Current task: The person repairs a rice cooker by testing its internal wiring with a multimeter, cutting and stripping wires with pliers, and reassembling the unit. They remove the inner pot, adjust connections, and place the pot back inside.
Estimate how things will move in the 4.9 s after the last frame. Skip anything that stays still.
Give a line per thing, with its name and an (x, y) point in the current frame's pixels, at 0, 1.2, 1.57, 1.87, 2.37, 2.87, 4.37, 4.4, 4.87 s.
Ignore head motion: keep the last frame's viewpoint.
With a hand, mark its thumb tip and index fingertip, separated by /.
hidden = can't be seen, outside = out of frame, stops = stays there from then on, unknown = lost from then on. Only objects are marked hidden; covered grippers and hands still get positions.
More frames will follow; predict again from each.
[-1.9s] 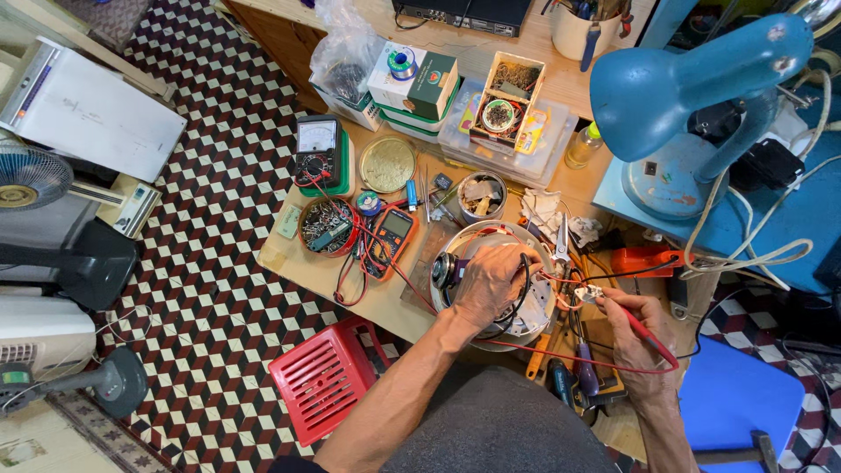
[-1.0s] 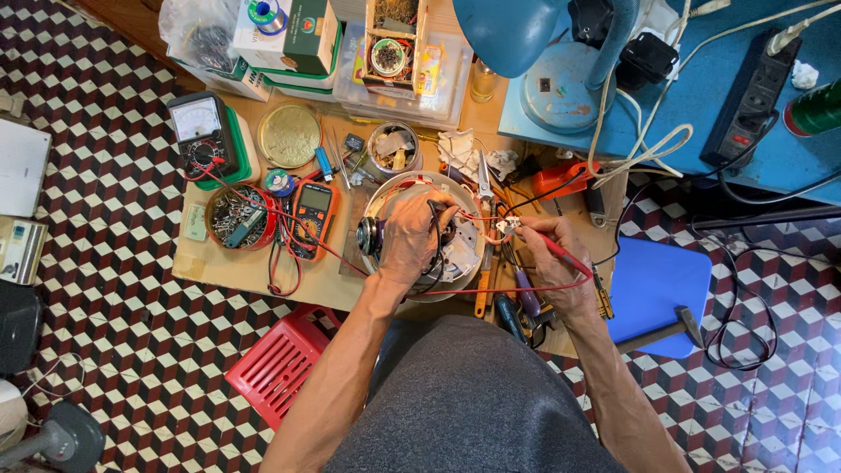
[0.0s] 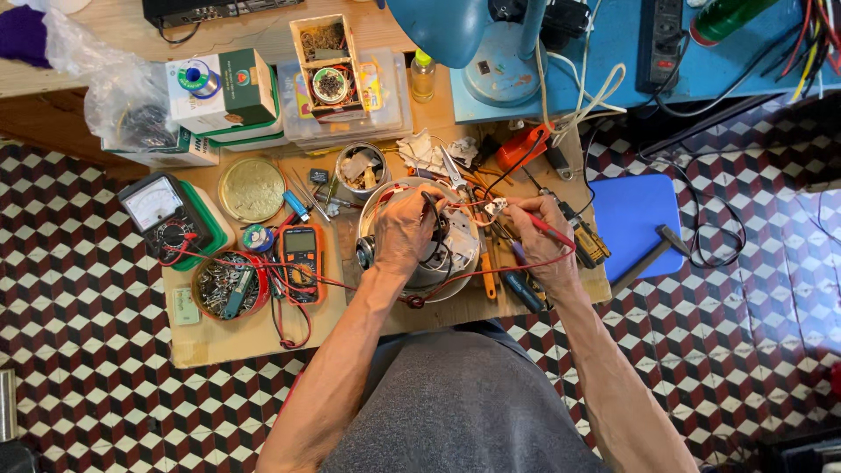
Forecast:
red multimeter probe: (547, 229) (528, 255) (538, 292) (525, 297) (520, 301) (494, 318) (367, 272) (370, 276) (487, 291)
black multimeter probe: (431, 208) (463, 209) (501, 249) (496, 265) (494, 266) (476, 282) (335, 288) (337, 290) (465, 248)
blue desk lamp: (463, 29) (463, 29) (463, 29) outside outside (482, 38) (493, 78) stops
left hand: (443, 203)/(436, 200) (452, 210)/(467, 192) (484, 163)/(486, 122) outside outside (392, 45)/(396, 46) (351, 312)/(346, 310) (356, 316)/(348, 313) (380, 366)/(386, 322)
right hand: (513, 213)/(515, 209) (509, 227)/(519, 212) (522, 249)/(520, 244) (513, 258)/(504, 262) (507, 261)/(501, 263) (480, 281)/(481, 269) (335, 272)/(326, 275) (336, 272)/(327, 277) (475, 288)/(450, 261)

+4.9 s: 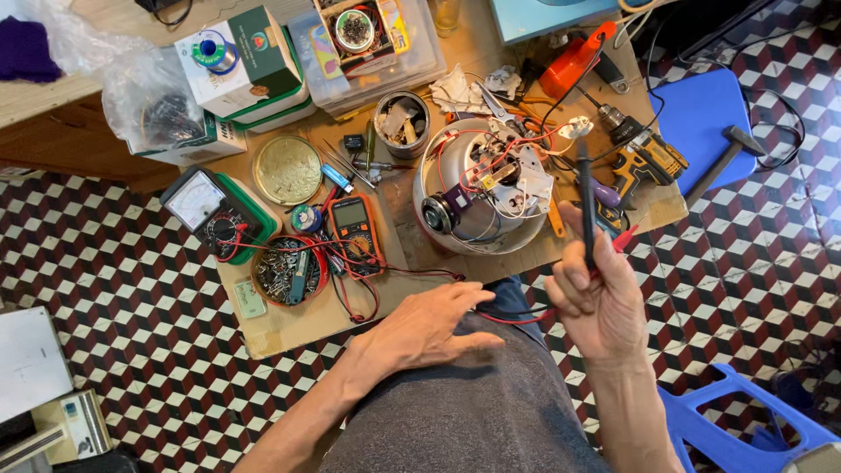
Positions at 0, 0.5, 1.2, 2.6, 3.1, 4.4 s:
red multimeter probe: (620, 242) (605, 246) (607, 249) (568, 221) (570, 217) (558, 182)
black multimeter probe: (585, 197) (590, 212) (596, 223) (568, 203) (570, 204) (548, 176)
left hand: (491, 339)/(485, 293) (467, 217)/(446, 188) (466, 203)/(452, 187) (475, 215)/(457, 182) (410, 226)/(406, 213) (441, 215)/(418, 215)
right hand: (604, 240)/(565, 214) (570, 242)/(563, 246) (576, 239)/(565, 248) (541, 222)/(542, 222) (541, 219)/(549, 217) (537, 190)/(540, 197)

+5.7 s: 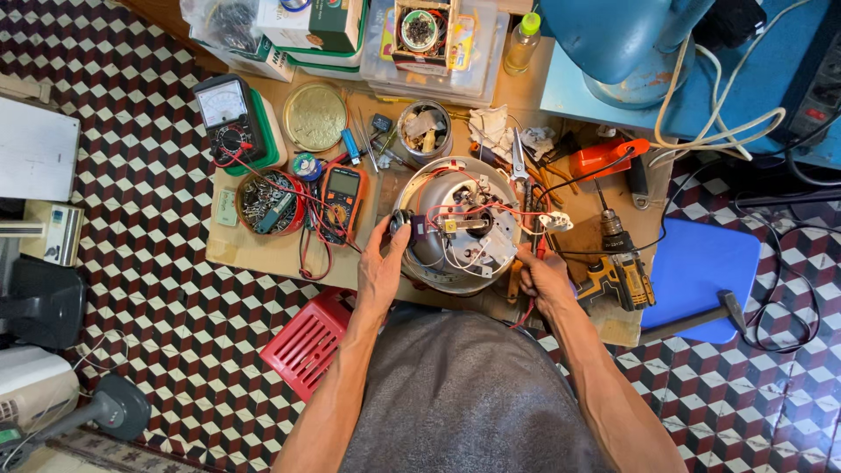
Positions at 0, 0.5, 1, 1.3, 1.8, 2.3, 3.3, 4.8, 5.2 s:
opened round rice cooker body with exposed wiring: (457, 225) (457, 224) (457, 222) (459, 227) (454, 231) (450, 226) (480, 215) (490, 211) (483, 216)
red multimeter probe: (541, 247) (541, 246) (546, 243) (552, 241) hidden hidden (567, 249) stops
black multimeter probe: (535, 236) (535, 238) (539, 233) (540, 230) hidden hidden (569, 229) stops
left hand: (404, 228)/(392, 216) (405, 228)/(389, 215) (404, 223)/(383, 213) (403, 222)/(384, 214) (401, 221)/(384, 214) (399, 223)/(380, 215) (491, 226)/(492, 208) stops
right hand: (518, 249)/(520, 252) (519, 250)/(520, 251) (521, 246)/(521, 251) (534, 248)/(539, 242) (510, 243)/(511, 233) (483, 226)/(485, 211) (504, 231)/(497, 227) (580, 263)/(574, 258) (571, 256)/(566, 255)

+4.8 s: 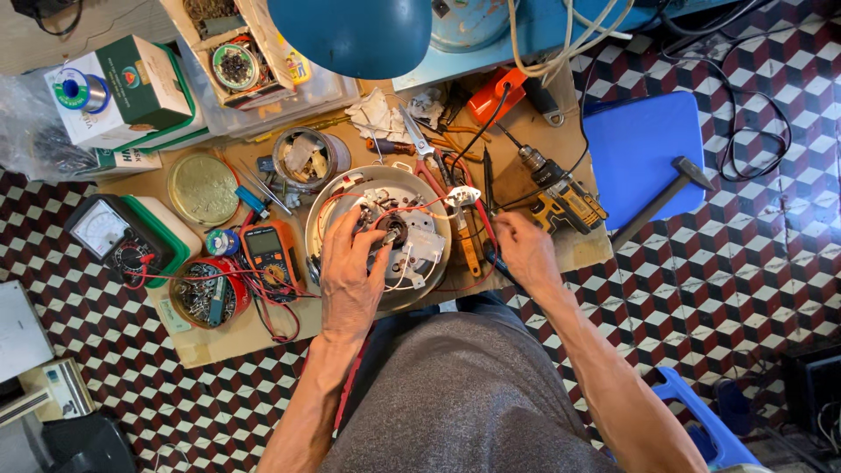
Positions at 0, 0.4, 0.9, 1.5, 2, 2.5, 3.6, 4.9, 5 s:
opened round rice cooker body with exposed wiring: (378, 236) (373, 246) (364, 247) (355, 248) (373, 256) (381, 254) (383, 245) stops
orange-handled pliers: (460, 141) (460, 141) (458, 153) (469, 165) (530, 243) (465, 249) (457, 228) stops
left hand: (388, 251)/(379, 236) (389, 256)/(380, 237) (383, 259)/(372, 242) (377, 256)/(365, 236) (392, 260)/(378, 249) (405, 259)/(383, 248) (413, 252)/(388, 247) stops
right hand: (502, 227)/(498, 221) (491, 223)/(489, 221) (465, 160)/(471, 153) (469, 175)/(485, 164) (521, 256)/(522, 273) (472, 260)/(493, 275) (469, 232)/(484, 244) stops

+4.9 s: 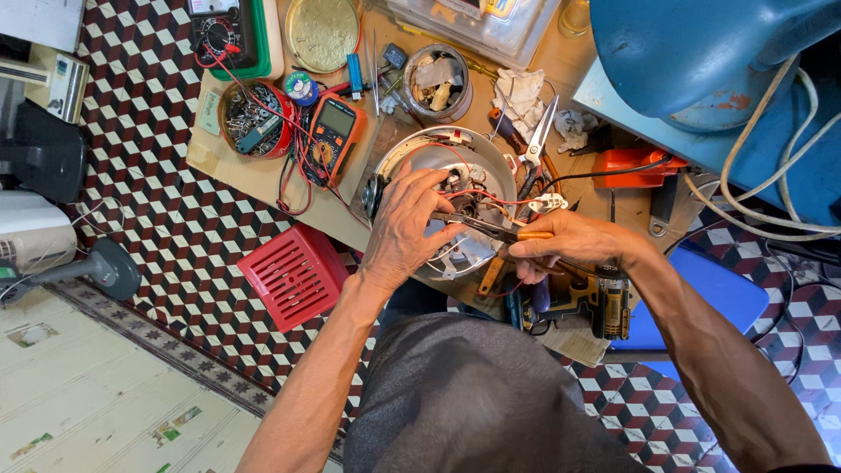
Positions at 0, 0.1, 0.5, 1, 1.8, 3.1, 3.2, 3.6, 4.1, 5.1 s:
opened round rice cooker body with exposed wiring: (442, 204) (441, 203) (439, 204) (428, 208) (421, 210) (422, 211) (421, 211) (419, 212) (421, 211) (433, 205)
orange-handled pliers: (510, 235) (509, 237) (514, 233) (511, 230) (509, 236) (503, 234) (502, 236) (496, 237) (497, 232) (488, 258)
right hand: (514, 248)/(521, 269) (515, 251)/(518, 270) (520, 244)/(530, 267) (510, 246)/(551, 267) (514, 255)/(543, 275) (510, 250)/(540, 280) (509, 250)/(538, 281) (504, 254)/(537, 282) (506, 241)/(547, 276) (485, 273)/(479, 298)

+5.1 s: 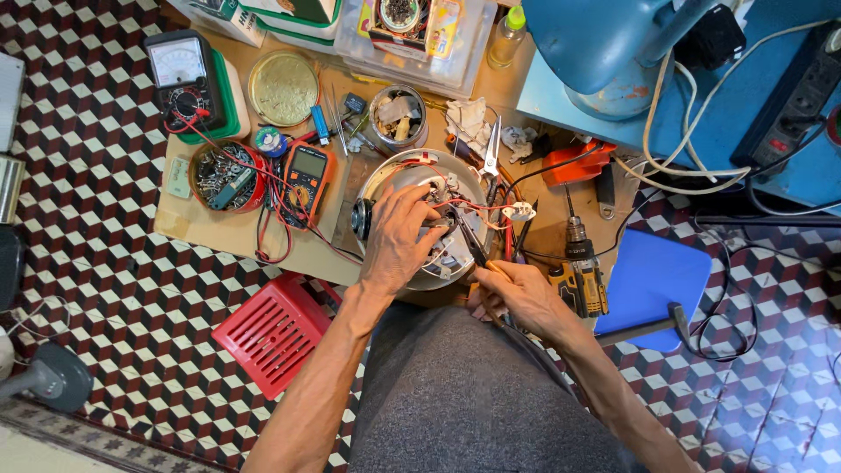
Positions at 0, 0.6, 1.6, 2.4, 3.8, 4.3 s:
orange-handled pliers: (480, 256) (473, 269) (463, 255) (464, 261) (462, 254) (458, 245)
right hand: (481, 269)/(479, 295) (477, 272)/(463, 294) (466, 256)/(457, 279) (462, 270)/(457, 295) (458, 263)/(457, 285) (456, 253)/(451, 284)

